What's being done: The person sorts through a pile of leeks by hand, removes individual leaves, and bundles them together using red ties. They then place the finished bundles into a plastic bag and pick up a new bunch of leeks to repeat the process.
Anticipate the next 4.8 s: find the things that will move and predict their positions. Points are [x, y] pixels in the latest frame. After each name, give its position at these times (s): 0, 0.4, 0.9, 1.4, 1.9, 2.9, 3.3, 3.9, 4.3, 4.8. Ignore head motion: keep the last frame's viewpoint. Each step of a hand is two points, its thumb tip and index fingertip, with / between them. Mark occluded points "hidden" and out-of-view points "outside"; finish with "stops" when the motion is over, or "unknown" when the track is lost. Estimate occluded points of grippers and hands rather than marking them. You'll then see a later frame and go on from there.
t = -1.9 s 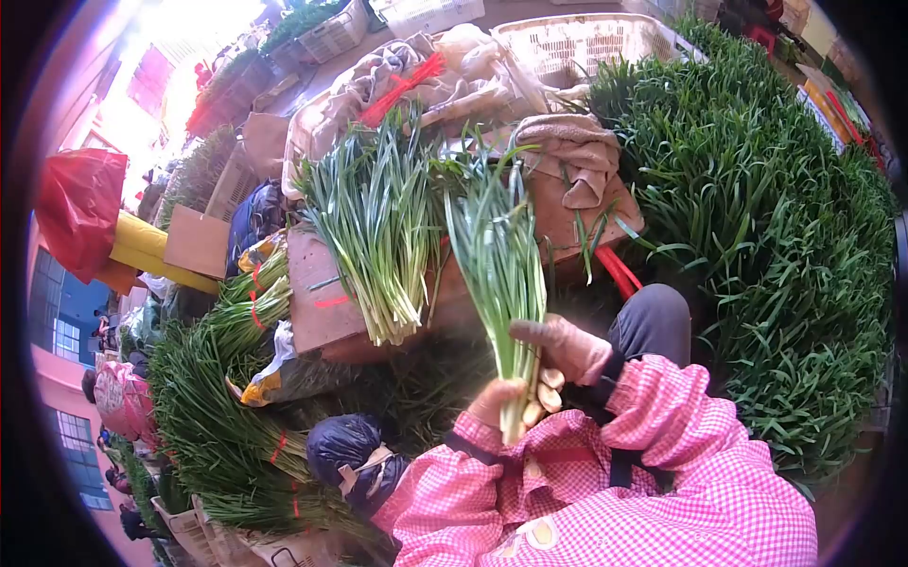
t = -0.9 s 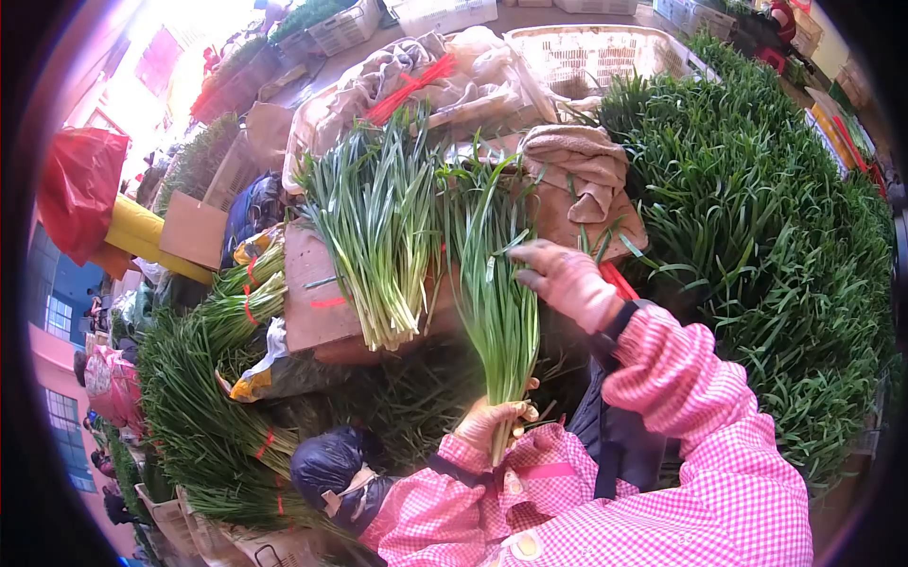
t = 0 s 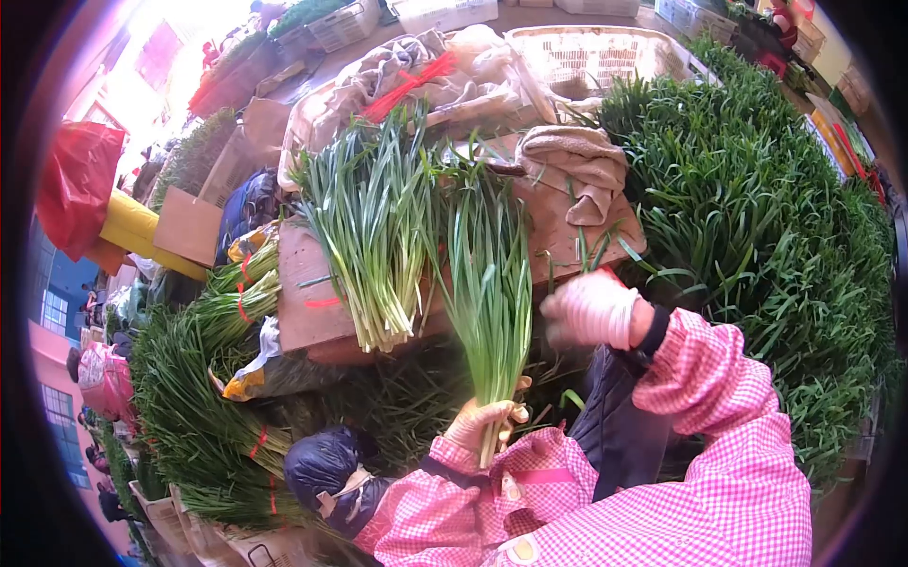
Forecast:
handful of leeks: [490, 298] [486, 304] [478, 298] [487, 308] [378, 315] [351, 522] [348, 527] [347, 530] [338, 546] [327, 544]
left hand: [509, 405]/[524, 384] [513, 408]/[521, 380] [482, 397]/[507, 384] [508, 420]/[518, 399] [391, 516]/[409, 469] outside outside outside outside outside
right hand: [561, 329]/[560, 317] [477, 258]/[467, 255] [539, 371]/[540, 366] [489, 262]/[485, 264] [506, 451]/[459, 389] [411, 400]/[410, 388] [375, 420]/[366, 413] [361, 459]/[355, 451] [353, 555]/[341, 549] [371, 491]/[370, 487]

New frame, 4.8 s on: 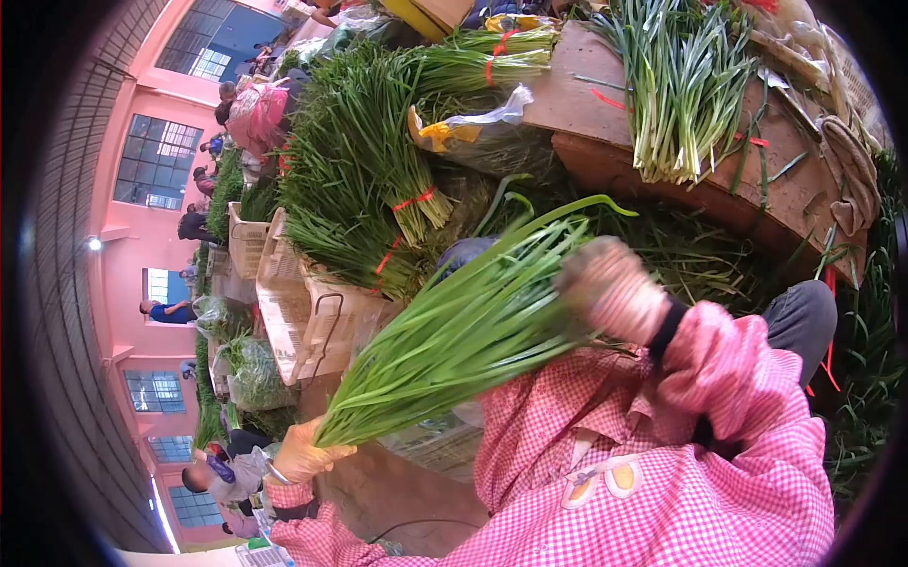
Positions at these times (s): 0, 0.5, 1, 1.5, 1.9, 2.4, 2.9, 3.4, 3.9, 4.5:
handful of leeks: [454, 326] [437, 298] [445, 289] [404, 284] [415, 270] [422, 273] [403, 216] [443, 231] [494, 267] [481, 272]
left hand: [355, 450]/[353, 421] [347, 439]/[345, 410] [338, 425]/[337, 396] [317, 423]/[319, 395] [318, 418]/[323, 383] [332, 405]/[336, 378] [336, 377]/[343, 350] [371, 417]/[379, 389] [390, 415]/[383, 390] [325, 394]/[318, 360]
right hand: [573, 295]/[574, 291] [494, 336]/[464, 317] [655, 242]/[655, 236] [654, 260]/[657, 258] [463, 343]/[457, 342] [488, 364]/[482, 358] [618, 294]/[618, 287] [458, 335]/[420, 296] [565, 190]/[539, 179] [615, 165]/[600, 160]

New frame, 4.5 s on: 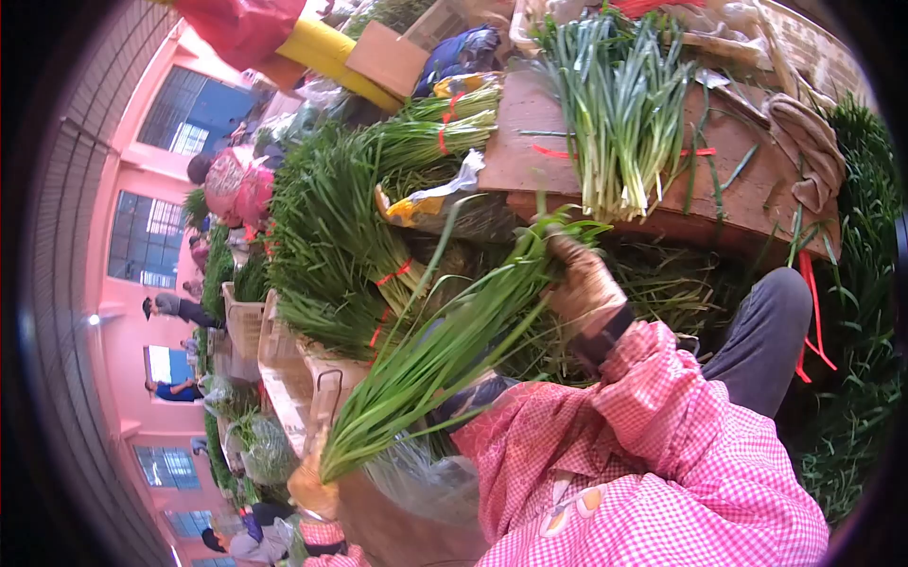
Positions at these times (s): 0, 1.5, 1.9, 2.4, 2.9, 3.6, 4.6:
handful of leeks: [447, 347] [678, 32] hidden [789, 60] [755, 117] [752, 120] [717, 65]
left hand: [332, 464]/[321, 435] [537, 169]/[494, 95] [798, 172]/[781, 122] [794, 172]/[795, 159] [770, 159]/[796, 171] [785, 194]/[796, 185] [749, 162]/[755, 166]
right hand: [553, 228]/[539, 224] [595, 148]/[576, 88] [836, 105]/[830, 69] [791, 75]/[791, 49] [812, 190]/[825, 160] [791, 204]/[792, 174] [741, 95]/[720, 92]

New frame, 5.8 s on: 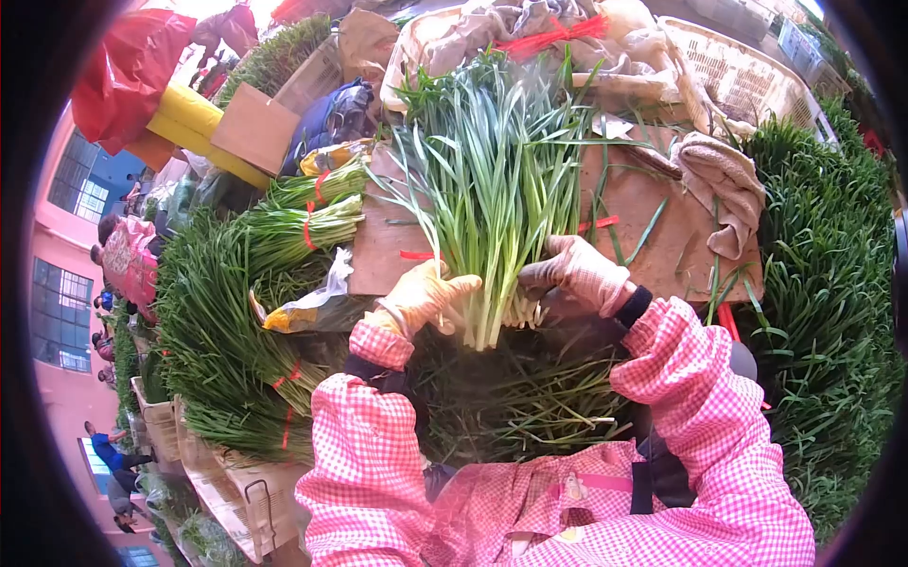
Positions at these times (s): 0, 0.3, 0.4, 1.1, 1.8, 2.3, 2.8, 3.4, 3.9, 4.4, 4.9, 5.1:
left hand: [477, 278]/[459, 283] [463, 269]/[442, 278] [462, 264]/[438, 274] [483, 294]/[485, 259] [441, 244]/[444, 244] [434, 238]/[445, 234] [438, 240]/[445, 238] [444, 246]/[449, 240] stops
right hand: [522, 271]/[518, 264] [546, 267]/[554, 252] [535, 296]/[538, 279] [450, 289]/[426, 274] [458, 257]/[438, 242] [587, 265]/[599, 240] [575, 281]/[578, 266] [569, 370]/[558, 354] [570, 236]/[577, 231] [532, 284]/[534, 267] [532, 397]/[531, 386] [526, 295]/[533, 283]

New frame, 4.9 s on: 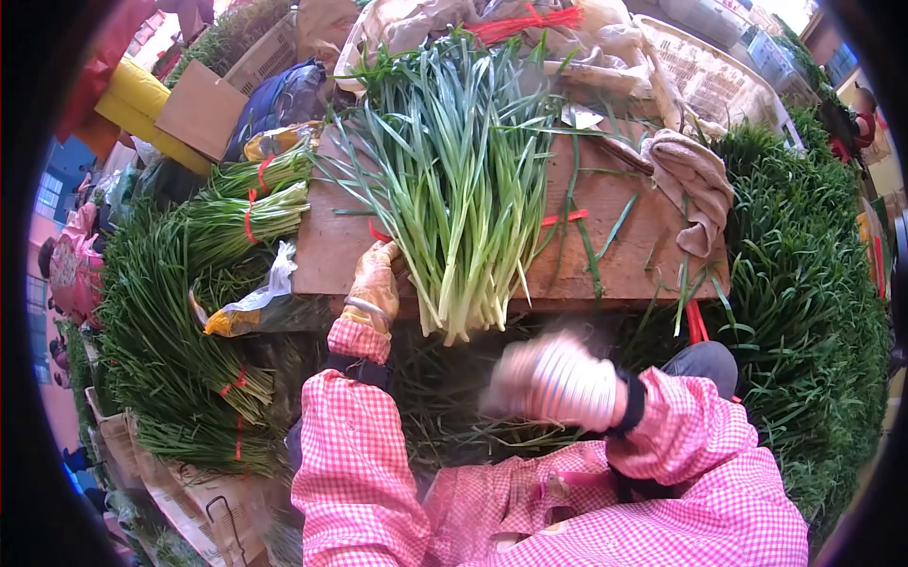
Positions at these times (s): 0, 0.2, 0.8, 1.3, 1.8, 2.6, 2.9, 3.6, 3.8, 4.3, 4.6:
red tie: [563, 218] [563, 218] [563, 218] [563, 218] [563, 218] [563, 218] [563, 218] [556, 229] [559, 234] [549, 217] [542, 210]
right hand: [507, 408]/[505, 396] [495, 296]/[503, 283] [542, 304]/[544, 290] [556, 373]/[548, 365] [576, 176]/[589, 178] [587, 218]/[581, 199] [575, 226]/[579, 209] [578, 229]/[580, 218] [576, 233]/[573, 221] [547, 227]/[539, 209] [533, 220]/[527, 210]

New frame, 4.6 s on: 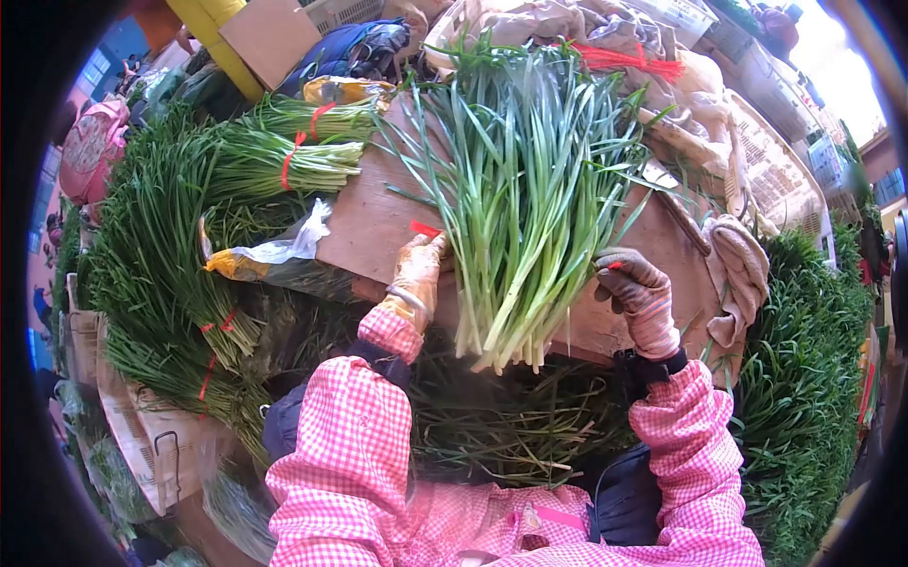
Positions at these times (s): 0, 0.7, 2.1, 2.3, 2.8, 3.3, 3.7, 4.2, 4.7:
large bundle of leeks: [528, 210] [483, 179] [538, 223] [546, 231] [698, 135] [611, 128] [728, 240] [658, 287] [638, 273]
red tie: [613, 265] [455, 229] [506, 266] [507, 299] [603, 191] [530, 229] [572, 251] [567, 235] [564, 223]
left hand: [447, 230]/[449, 234] [417, 219]/[419, 216] [496, 191]/[548, 229] [503, 191]/[551, 201] [578, 83]/[621, 57] [556, 144]/[584, 134] [675, 213]/[705, 209] [649, 217]/[620, 224] [494, 249]/[474, 241]
right hand: [605, 275]/[603, 262] [426, 238]/[421, 193] [545, 265]/[531, 258] [534, 316]/[529, 299] [651, 252]/[633, 233] [564, 262]/[552, 249] [571, 302]/[551, 265] [552, 261]/[543, 249] [560, 225]/[552, 230]

